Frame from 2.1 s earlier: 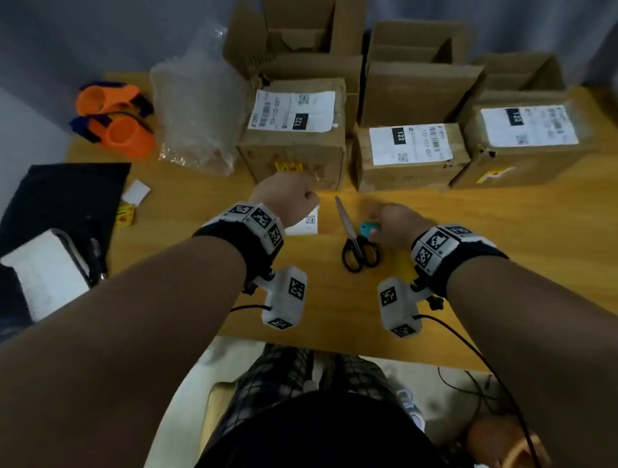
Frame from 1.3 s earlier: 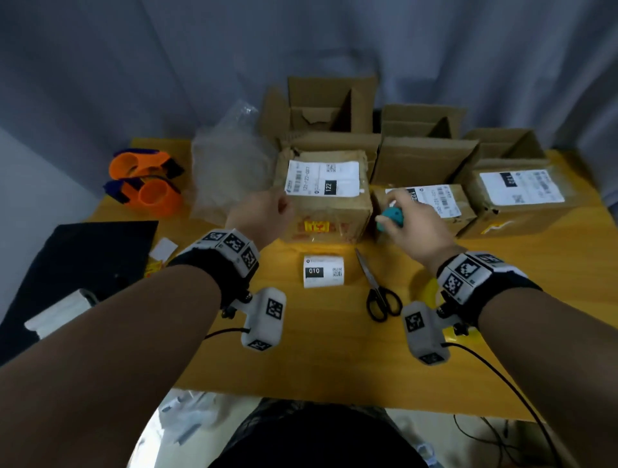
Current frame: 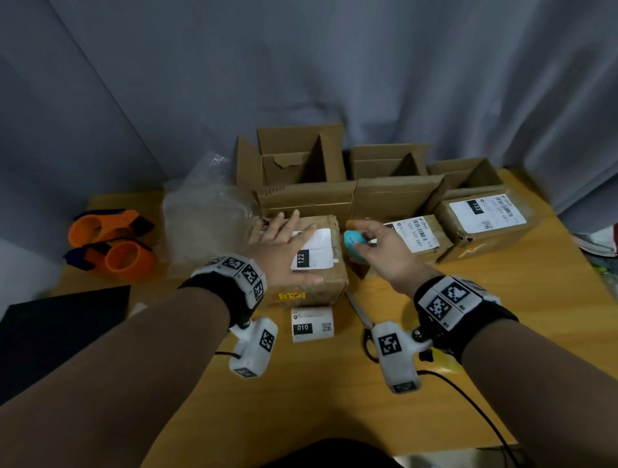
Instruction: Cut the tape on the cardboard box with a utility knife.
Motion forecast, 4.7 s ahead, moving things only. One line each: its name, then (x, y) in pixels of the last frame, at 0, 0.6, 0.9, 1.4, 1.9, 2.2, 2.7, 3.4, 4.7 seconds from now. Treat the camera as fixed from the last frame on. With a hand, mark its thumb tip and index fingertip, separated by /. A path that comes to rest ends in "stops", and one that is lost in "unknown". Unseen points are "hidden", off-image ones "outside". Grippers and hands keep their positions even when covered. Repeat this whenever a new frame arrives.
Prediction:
small teal utility knife: (354, 241) (349, 239) (351, 237) (350, 244) (349, 241) (355, 250) (354, 231) (353, 244) (268, 246)
cardboard box with shipping label and yellow sticker: (304, 261) (308, 260) (307, 261) (307, 260) (307, 259) (307, 258) (306, 258) (307, 258) (291, 266)
left hand: (321, 280)/(313, 225) (329, 284)/(315, 217) (328, 283)/(308, 214) (321, 285)/(309, 214) (325, 280)/(307, 212) (325, 280)/(307, 213) (323, 281)/(305, 213) (325, 281)/(307, 213) (264, 272)/(254, 227)
right hand: (356, 241)/(352, 222) (347, 235)/(345, 226) (348, 233)/(344, 226) (345, 241)/(339, 234) (348, 235)/(337, 235) (353, 245)/(345, 245) (351, 226)/(347, 224) (348, 237)/(346, 236) (268, 247)/(260, 238)

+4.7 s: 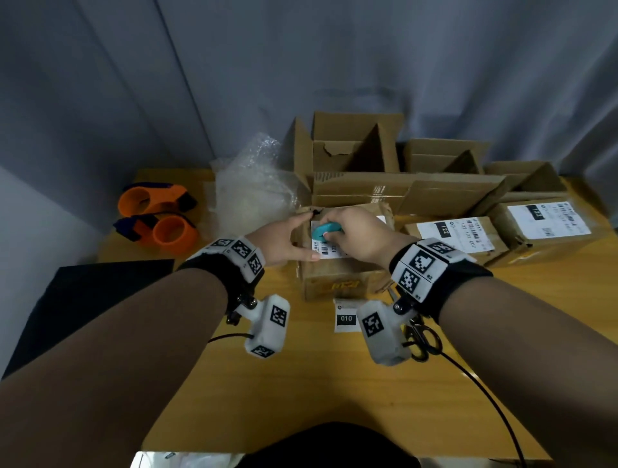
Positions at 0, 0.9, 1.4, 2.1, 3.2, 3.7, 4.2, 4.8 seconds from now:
small teal utility knife: (325, 232) (319, 237) (345, 238) (371, 236) (385, 243) (376, 228) (383, 264) (356, 272)
cardboard box with shipping label and yellow sticker: (343, 255) (341, 257) (347, 257) (351, 254) (340, 252) (337, 255) (354, 249) (353, 249)
left hand: (318, 258)/(308, 211) (316, 261)/(310, 215) (316, 261)/(310, 216) (315, 260)/(309, 215) (317, 270)/(292, 227) (329, 267)/(307, 260) (342, 290)/(344, 248) (340, 287)/(326, 275)
right hand: (326, 232)/(316, 223) (322, 239)/(310, 227) (365, 240)/(336, 228) (387, 239)/(363, 224) (384, 242)/(384, 236) (375, 227)/(376, 218) (386, 267)/(377, 258) (360, 274)/(340, 264)

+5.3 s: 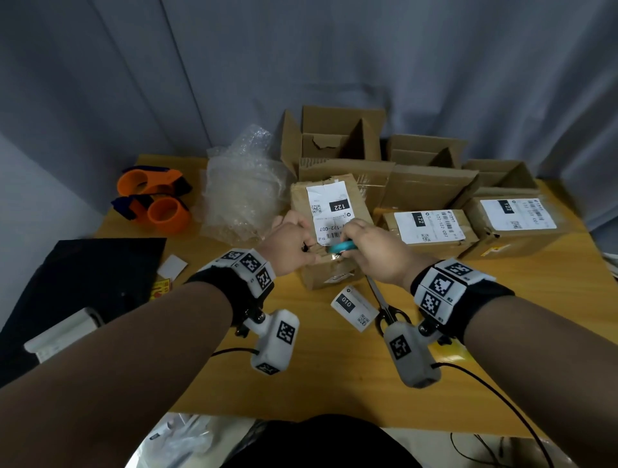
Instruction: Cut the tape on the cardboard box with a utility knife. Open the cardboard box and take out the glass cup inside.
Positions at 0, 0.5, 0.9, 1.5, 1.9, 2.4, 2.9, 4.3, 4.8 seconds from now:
small teal utility knife: (342, 247) (349, 249) (344, 250) (353, 253) (375, 250) (386, 195) hidden (385, 252) (398, 280)
left hand: (320, 255)/(313, 247) (318, 253)/(312, 248) (319, 254)/(311, 249) (317, 253)/(306, 243) (317, 254)/(307, 245) (320, 250)/(334, 224) (314, 259)/(340, 234) (321, 238)/(305, 240) (365, 242)/(336, 245)
right hand: (347, 248)/(341, 242) (351, 253)/(347, 246) (347, 255)/(340, 245) (366, 253)/(346, 242) (378, 253)/(370, 244) (377, 208)/(374, 198) (349, 233)/(358, 231) (383, 240)/(375, 241) (402, 273)/(405, 269)

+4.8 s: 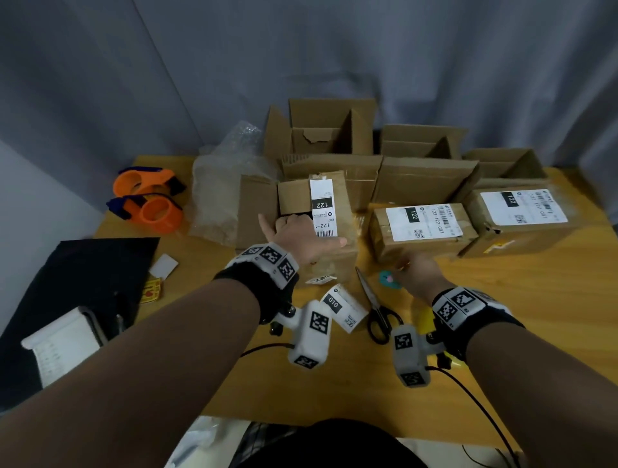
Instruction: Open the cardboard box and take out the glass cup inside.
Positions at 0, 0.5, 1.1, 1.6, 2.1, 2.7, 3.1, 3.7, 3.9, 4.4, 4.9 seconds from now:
cardboard box with shipping label and yellow sticker: (311, 224) (288, 216) (284, 236) (290, 262) (329, 236) (326, 235) (322, 224) (327, 226) (324, 221) (331, 220) (318, 224)
amber glass cup: hidden hidden hidden hidden hidden hidden (316, 232) (316, 232) (321, 225) (337, 206) (237, 143)
left hand: (348, 240)/(319, 244) (317, 215)/(313, 213) (282, 255)/(282, 248) (289, 271)/(274, 269) (298, 249)/(310, 239) (294, 270)/(322, 240) (297, 233)/(270, 218) (317, 252)/(301, 213) (337, 230)/(328, 228) (331, 197)/(330, 188) (226, 96)/(221, 85)
right hand: (393, 272)/(398, 268) (360, 217)/(337, 175) (331, 239)/(334, 224) (333, 265)/(342, 253) (344, 227)/(342, 234) (345, 277)/(323, 242) (357, 217)/(376, 217) (343, 263)/(369, 200) (347, 266)/(369, 199) (346, 264)/(370, 200) (337, 193)/(362, 176)

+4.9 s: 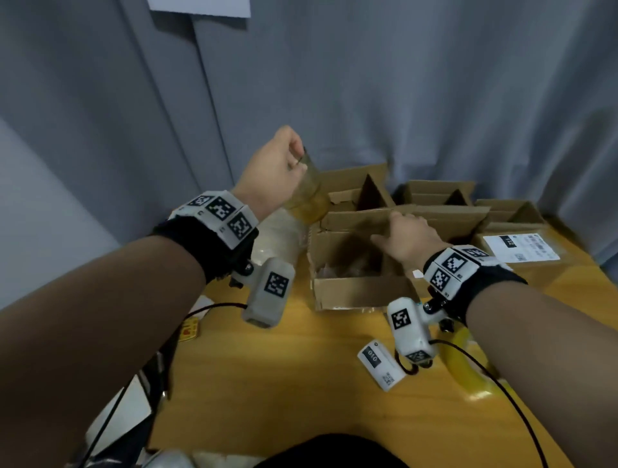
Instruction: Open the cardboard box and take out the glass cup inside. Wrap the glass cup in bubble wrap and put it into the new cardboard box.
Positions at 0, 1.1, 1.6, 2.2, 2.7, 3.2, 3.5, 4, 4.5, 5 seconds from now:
cardboard box with shipping label and yellow sticker: (355, 261) (359, 263) (374, 258) outside outside (615, 279) outside (601, 290) stops
amber glass cup: (306, 193) (287, 284) stops
large plain open cardboard box: (355, 189) (355, 189) (355, 189) (355, 189) (355, 189) (355, 189) (355, 189) (355, 189) (356, 210) (348, 234)
left hand: (301, 160)/(300, 153) (292, 292)/(290, 289) (303, 223)/(311, 217) (476, 182)/(478, 167) (577, 240)/(575, 225) (577, 260)/(571, 242) (551, 235)/(547, 219) (364, 226)/(362, 214) (349, 233)/(346, 212) (327, 250)/(323, 260)
right hand: (372, 234)/(390, 221) (383, 267)/(411, 240) (409, 247)/(422, 254) outside outside outside outside (433, 234)/(431, 226) (409, 234)/(413, 211) (368, 225)/(378, 213)

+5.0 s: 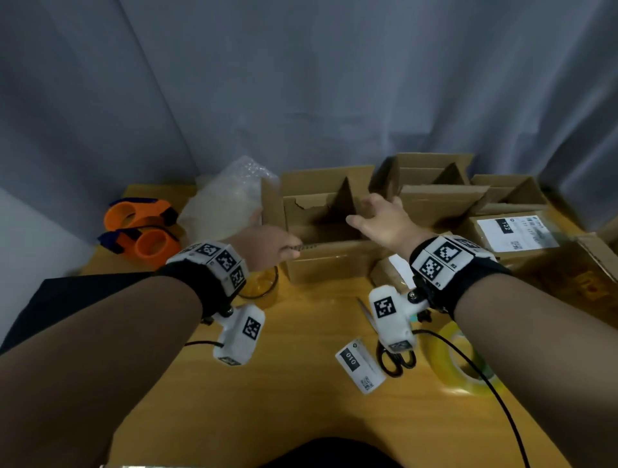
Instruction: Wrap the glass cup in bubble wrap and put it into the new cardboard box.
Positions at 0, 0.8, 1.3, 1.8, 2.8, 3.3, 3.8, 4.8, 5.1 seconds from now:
large plain open cardboard box: (323, 227) (340, 246) (323, 229) (322, 227) (310, 287) stops
clear bubble wrap sheet: (227, 203) (227, 203) (227, 203) (240, 205) (323, 126) (362, 129) (323, 144) (330, 220) (333, 216)
left hand: (299, 246)/(294, 257) (317, 250)/(310, 218) (212, 222)/(190, 196) (199, 199)/(199, 202) (256, 73)/(195, 56) (287, 81)/(279, 65) (295, 73)/(290, 15) (286, 205)/(284, 214) (290, 214)/(286, 213)
right hand: (347, 216)/(360, 197) (404, 238)/(408, 220) (302, 198)/(299, 185) (294, 198)/(287, 189) (374, 71)/(368, 33) (458, 100)/(480, 70) (361, 122)/(363, 107) (367, 208)/(373, 213) (367, 212)/(392, 193)

